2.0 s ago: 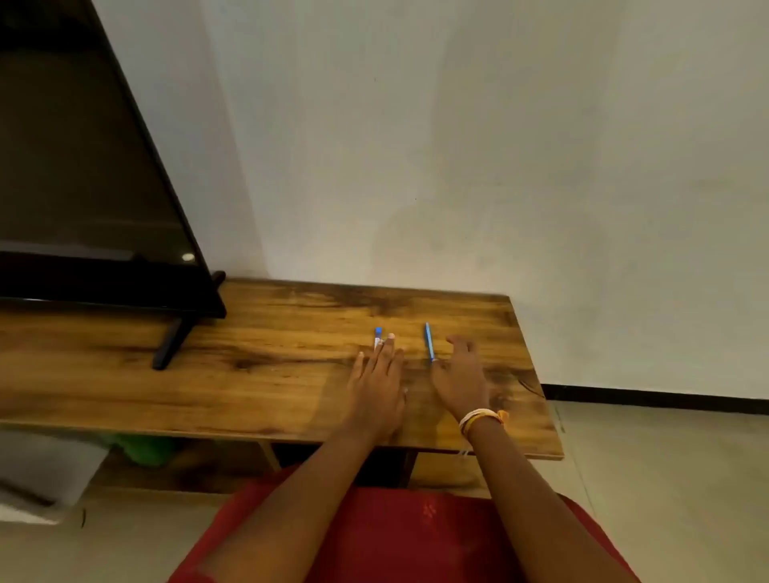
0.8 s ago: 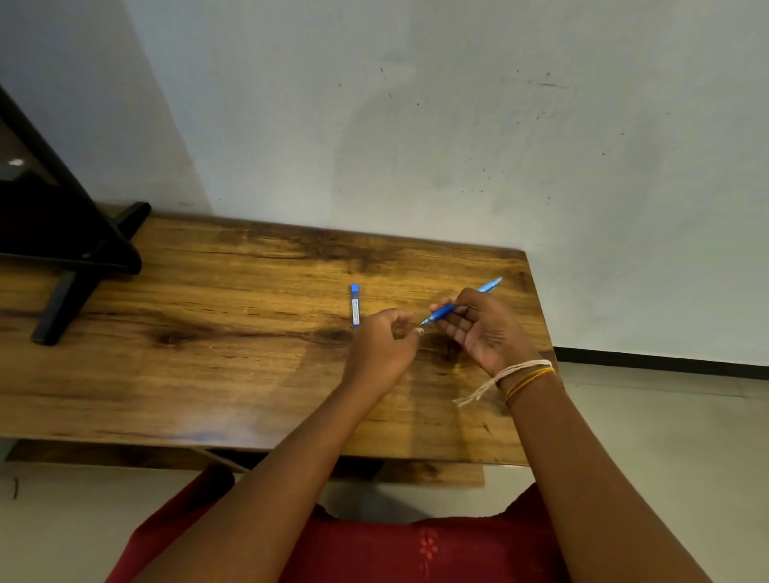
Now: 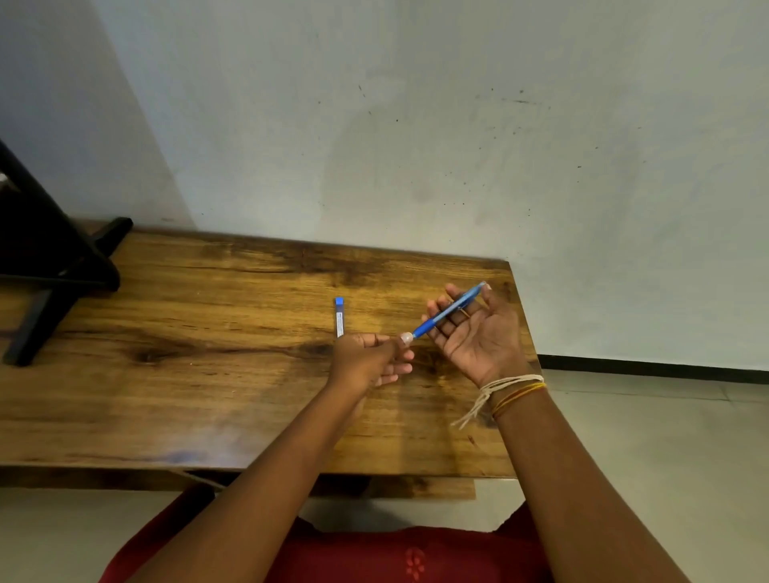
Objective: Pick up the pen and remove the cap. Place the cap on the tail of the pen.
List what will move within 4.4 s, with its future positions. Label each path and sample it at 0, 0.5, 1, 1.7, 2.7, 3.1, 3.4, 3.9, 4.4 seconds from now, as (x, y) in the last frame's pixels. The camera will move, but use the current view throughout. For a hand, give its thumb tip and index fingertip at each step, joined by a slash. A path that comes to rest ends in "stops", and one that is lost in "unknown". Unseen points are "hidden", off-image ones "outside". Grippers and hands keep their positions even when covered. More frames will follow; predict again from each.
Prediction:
blue mechanical pencil: (445, 313) (436, 317) (372, 302) (375, 305) (377, 309) (379, 311) (380, 311) (384, 314) (397, 323)
translucent pencil end cap: (482, 285) (471, 294) (419, 310) (424, 313) (454, 336) (454, 341) (453, 345) (452, 351) (452, 351)
tiny white eraser plug: hidden hidden hidden hidden (422, 321) (425, 322) (429, 324) (473, 328) (472, 337)
left hand: (409, 333)/(404, 341) (404, 335)/(403, 341) (388, 302)/(390, 301) (388, 300)/(392, 302) (392, 307)/(394, 312) (393, 307)/(400, 313) (395, 309)/(400, 313) (399, 313)/(402, 317) (410, 327)/(411, 332)
right hand: (477, 284)/(443, 288) (471, 287)/(458, 286) (416, 313)/(413, 308) (423, 320)/(420, 310) (458, 333)/(460, 329) (426, 325)/(421, 322) (430, 322)/(424, 324) (474, 325)/(475, 325) (476, 329)/(478, 328)

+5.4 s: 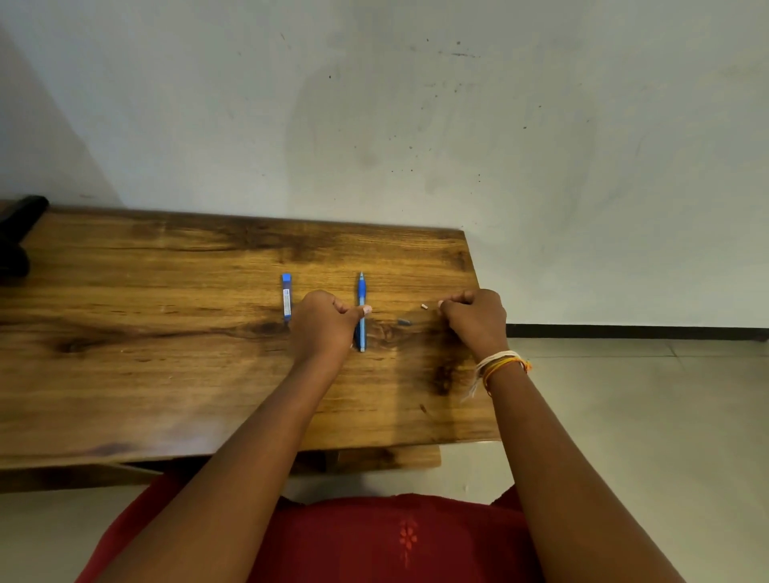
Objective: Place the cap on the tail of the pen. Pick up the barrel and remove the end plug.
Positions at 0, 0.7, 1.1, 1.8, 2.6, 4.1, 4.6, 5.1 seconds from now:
lead refill tube with white label: (286, 299) (302, 293) (347, 289) (327, 285) (330, 288) (322, 284) (319, 283) (314, 283)
small blue tube cap: (286, 278) (313, 278) (360, 281) (358, 279) (433, 301) (433, 297) (433, 297) hidden
thin pencil lead: hidden hidden hidden hidden hidden hidden (350, 290) (373, 278)
left hand: (369, 302)/(357, 324) (306, 296)/(296, 304) (341, 293)/(336, 288) (332, 274)/(346, 280) (338, 279)/(345, 285) (329, 273)/(330, 281) (325, 272)/(326, 280) (321, 273)/(329, 278)
right hand: (442, 300)/(439, 307) (358, 290)/(352, 292) (366, 275)/(366, 278) (362, 276)/(357, 281) (439, 290)/(442, 296) (350, 296)/(346, 295) (352, 292)/(349, 297) (378, 278)/(374, 283)

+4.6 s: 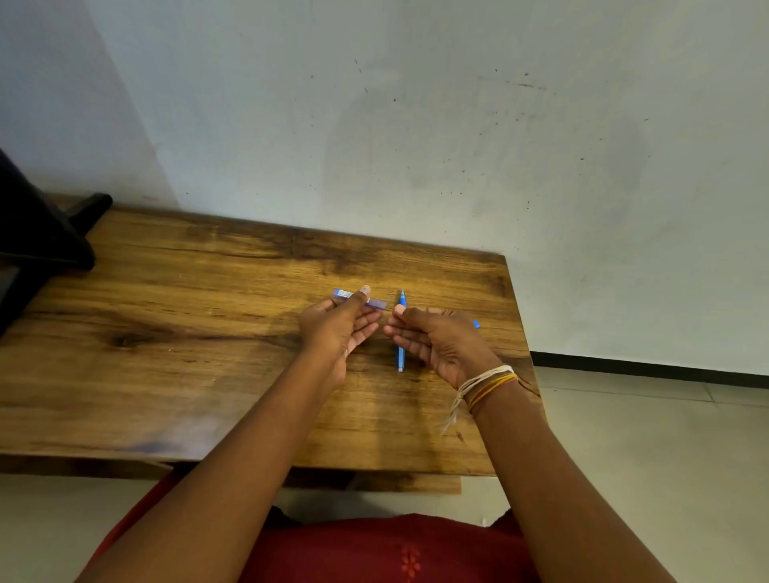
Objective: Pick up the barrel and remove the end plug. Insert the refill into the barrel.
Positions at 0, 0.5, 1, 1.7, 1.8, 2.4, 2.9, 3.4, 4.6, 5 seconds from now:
blue mechanical pencil: (401, 331) (401, 331) (401, 331) (401, 331) (401, 331) (399, 331) (401, 292) (354, 279) (360, 276) (373, 283)
lead refill tube with white label: (361, 299) (355, 296) (383, 295) (368, 318) (367, 318) (359, 317) stops
thin pencil lead: (392, 309) (415, 299) (422, 285) (429, 288) (431, 287) (438, 291) (438, 291) (414, 285) (407, 286) hidden
left hand: (368, 289)/(367, 297) (364, 289)/(371, 295) (383, 301)/(381, 303) (361, 313)/(360, 318) (359, 311)/(358, 316) (413, 331)/(394, 337) (408, 294)/(400, 304) (370, 277)/(378, 278) (379, 278)/(388, 281) (388, 284)/(394, 285)
right hand: (393, 311)/(390, 316) (420, 299)/(416, 304) (427, 289)/(424, 292) (437, 291)/(434, 294) (439, 291)/(435, 294) (448, 296)/(445, 299) (452, 295)/(447, 298) (429, 280)/(433, 287) (414, 284)/(414, 284) (423, 272)/(419, 269)

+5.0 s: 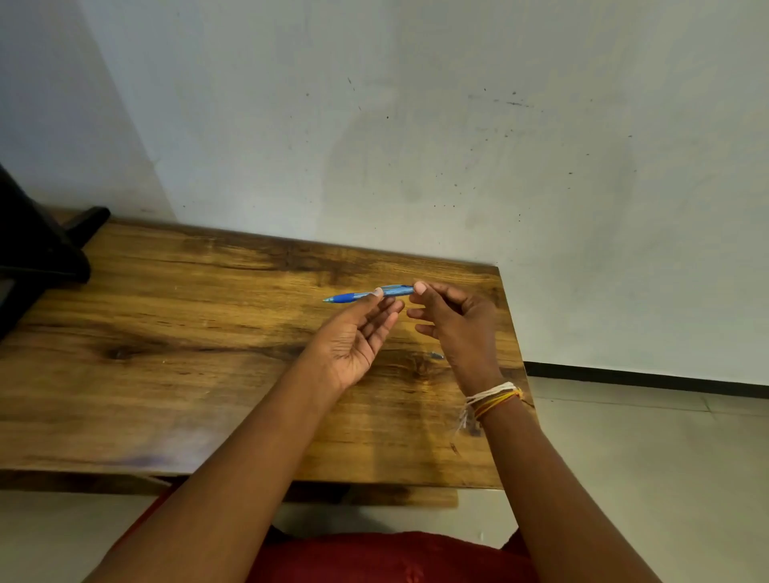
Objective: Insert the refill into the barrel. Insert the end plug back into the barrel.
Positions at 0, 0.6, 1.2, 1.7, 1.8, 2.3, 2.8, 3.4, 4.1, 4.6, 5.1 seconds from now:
blue mechanical pencil: (370, 295) (405, 296) (392, 313) (389, 312) (387, 312) (376, 310) stops
translucent pencil end cap: (437, 356) (437, 356) (437, 356) (437, 356) (437, 356) (437, 356) (437, 356) (437, 356) (433, 357) (432, 311) (429, 312)
tiny white eraser plug: hidden (458, 341) (451, 343) (441, 324) (439, 320) (426, 297) (424, 300) (426, 304) (423, 309) (422, 309) hidden
left hand: (384, 296)/(391, 297) (412, 297)/(425, 302) (412, 308)/(419, 312) (406, 309)/(412, 313) (407, 309)/(411, 313) (396, 304)/(401, 305) (396, 304)/(399, 305) (394, 302)/(402, 302) (390, 311)/(395, 310) stops
right hand: (419, 284)/(415, 281) (478, 312)/(472, 315) (455, 335)/(455, 336) (453, 338)/(455, 339) (448, 342)/(450, 342) (433, 299)/(431, 295) (429, 300)/(429, 296) (430, 303)/(428, 301) (429, 354)/(433, 355) (430, 316)/(425, 305) (430, 315)/(421, 304)

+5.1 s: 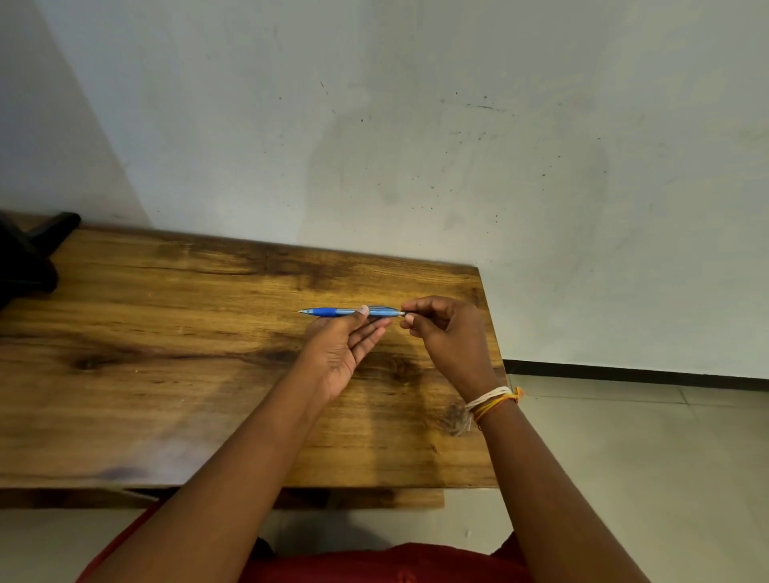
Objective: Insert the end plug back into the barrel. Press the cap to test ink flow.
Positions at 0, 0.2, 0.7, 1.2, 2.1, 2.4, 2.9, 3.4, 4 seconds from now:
blue mechanical pencil: (352, 313) (352, 312) (353, 312) (359, 312) (396, 296) (402, 304) (470, 322) (504, 333) (497, 333)
translucent pencil end cap: (407, 314) (405, 313) (405, 313) (410, 308) hidden hidden (515, 299) (551, 311) (545, 307)
left hand: (368, 311)/(374, 311) (369, 311)/(376, 310) (369, 312)/(376, 312) (376, 310)/(383, 309) (379, 315)/(382, 317) (377, 311)/(379, 313) (431, 347)/(429, 349) (399, 343)/(426, 371) (400, 341)/(429, 371)
right hand: (410, 316)/(401, 306) (410, 315)/(402, 304) (410, 314)/(404, 292) (407, 312)/(413, 288) (436, 296)/(434, 294) (445, 290)/(439, 290) (523, 286)/(492, 315) (546, 299)/(531, 329) (540, 291)/(525, 327)

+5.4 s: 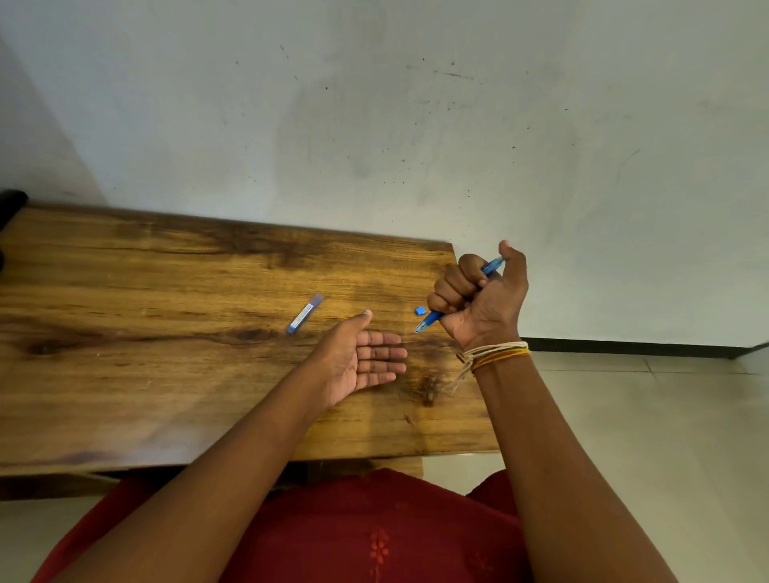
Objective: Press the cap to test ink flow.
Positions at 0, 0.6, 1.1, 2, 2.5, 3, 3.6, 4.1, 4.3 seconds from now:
translucent pencil end cap: (501, 260) (500, 277) stops
right hand: (496, 245)/(482, 288) (497, 263)/(482, 297) (492, 262)/(477, 297) (494, 264)/(480, 298) (492, 264)/(481, 298) (494, 263)/(479, 298) (501, 260)/(481, 297) (498, 266)/(481, 301) (493, 268)/(481, 300)

